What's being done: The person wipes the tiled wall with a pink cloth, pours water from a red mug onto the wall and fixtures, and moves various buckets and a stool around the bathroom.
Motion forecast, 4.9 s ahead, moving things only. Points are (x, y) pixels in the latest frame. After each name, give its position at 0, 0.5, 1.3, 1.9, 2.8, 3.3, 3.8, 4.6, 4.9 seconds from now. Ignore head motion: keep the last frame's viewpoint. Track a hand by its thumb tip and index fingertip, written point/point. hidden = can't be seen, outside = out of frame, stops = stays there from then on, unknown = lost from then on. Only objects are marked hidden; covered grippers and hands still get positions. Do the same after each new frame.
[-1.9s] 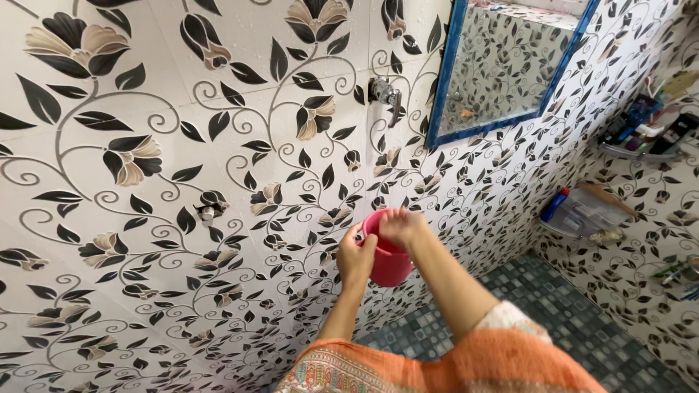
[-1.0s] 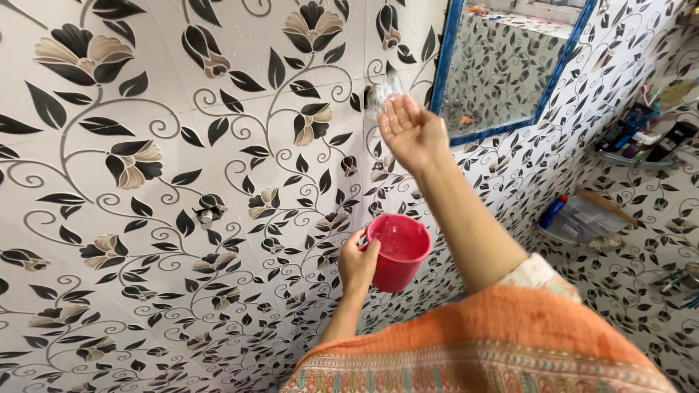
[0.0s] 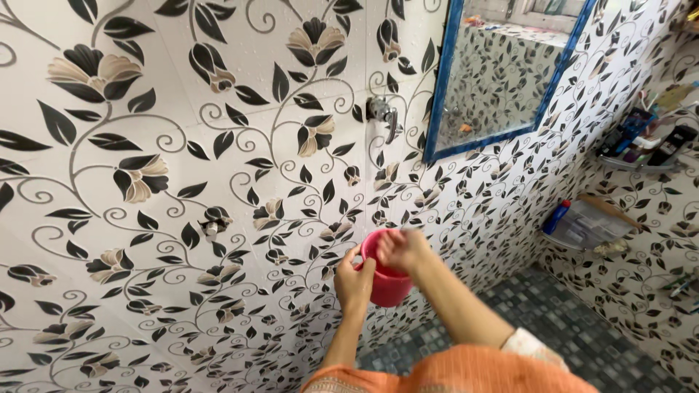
red plastic mug: (388, 271) (391, 264) (445, 314) outside outside outside outside outside outside
left hand: (370, 259)/(364, 245) (369, 257)/(361, 242) (420, 316)/(416, 293) outside/(619, 382) outside outside outside outside outside
right hand: (403, 228)/(391, 230) (418, 130)/(394, 124) (465, 323)/(472, 299) outside outside outside outside outside outside

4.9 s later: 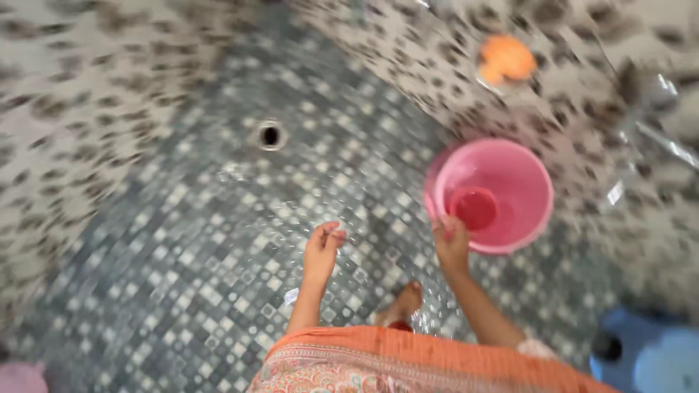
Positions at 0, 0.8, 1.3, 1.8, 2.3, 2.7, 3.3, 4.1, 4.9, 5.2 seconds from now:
light pink plastic basin: (20, 379) (20, 379) (20, 379) (20, 379) outside (23, 370) (86, 322) (170, 145) outside outside
translucent container with yellow lid: hidden outside outside outside outside (78, 317) (94, 257) (126, 100) hidden hidden
left hand: (335, 236)/(337, 226) outside outside outside outside outside (58, 371)/(65, 357) (55, 212)/(80, 199) (54, 30)/(129, 46) (140, 50)/(181, 57)
right hand: (435, 221)/(445, 214) (83, 371)/(94, 361) outside (14, 378)/(30, 374) (18, 376)/(32, 372) (23, 347)/(37, 329) (79, 299)/(98, 293) (172, 242)/(245, 211) unknown

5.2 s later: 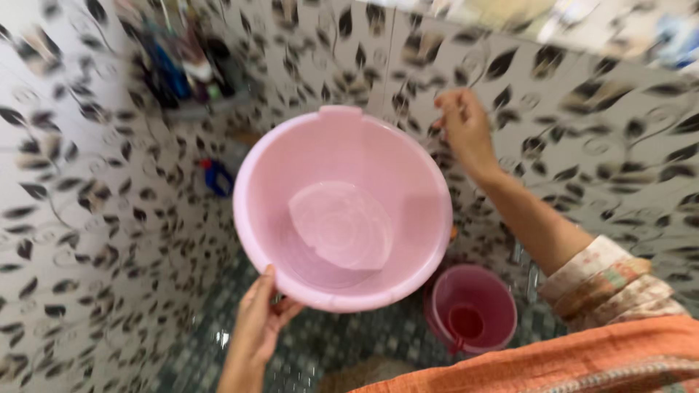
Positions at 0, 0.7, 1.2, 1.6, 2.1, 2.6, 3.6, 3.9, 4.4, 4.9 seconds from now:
light pink plastic basin: (343, 210) (375, 286) (402, 284) (406, 282) (390, 303) (404, 290) (409, 302) (384, 302) (372, 291) (356, 318)
chrome single-lever tap: hidden (420, 201) (441, 221) (441, 221) (441, 221) (441, 221) (441, 221) (392, 241) (383, 226) (367, 233)
left hand: (267, 273)/(284, 272) (348, 314)/(351, 323) (419, 286)/(410, 290) (416, 277)/(412, 284) (352, 330)/(348, 323) (374, 283)/(366, 288) (417, 286)/(410, 281) (404, 293)/(400, 286) (378, 306)/(380, 297) (317, 314)/(318, 321)
right hand: (448, 103)/(443, 108) (426, 200)/(434, 196) (415, 318)/(424, 321) (428, 272)/(420, 273) (417, 376)/(405, 355) (431, 310)/(431, 300) (428, 269)/(418, 263) (415, 252)/(413, 238) (380, 245)/(387, 247) (397, 289)/(397, 279)

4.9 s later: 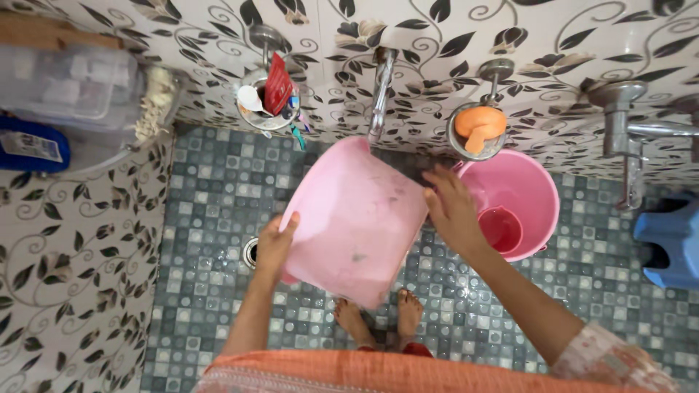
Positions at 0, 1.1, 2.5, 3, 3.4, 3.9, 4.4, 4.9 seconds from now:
light pink plastic basin: (355, 223) outside hidden hidden hidden hidden hidden hidden
left hand: (296, 214)/(301, 219) (548, 370)/(557, 348) unknown
right hand: (427, 192)/(426, 173) outside unknown

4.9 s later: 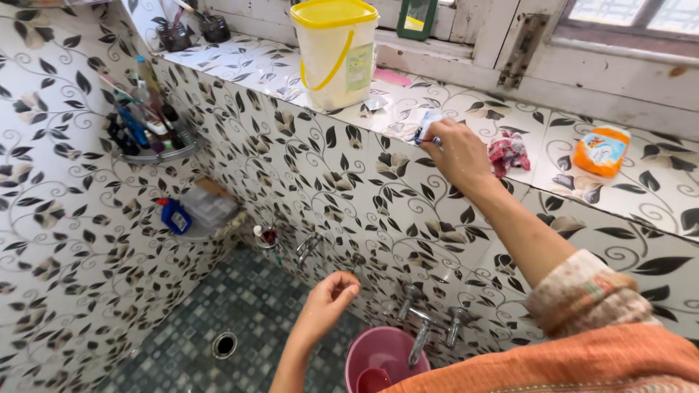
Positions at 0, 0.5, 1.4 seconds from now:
blue detergent soap packet: (427, 129) (407, 222) (384, 269)
left hand: (356, 288)/(356, 286) (374, 219)/(374, 212) (325, 253)/(327, 249)
right hand: (423, 147)/(428, 140) (407, 193)/(405, 192) (347, 261)/(351, 257)

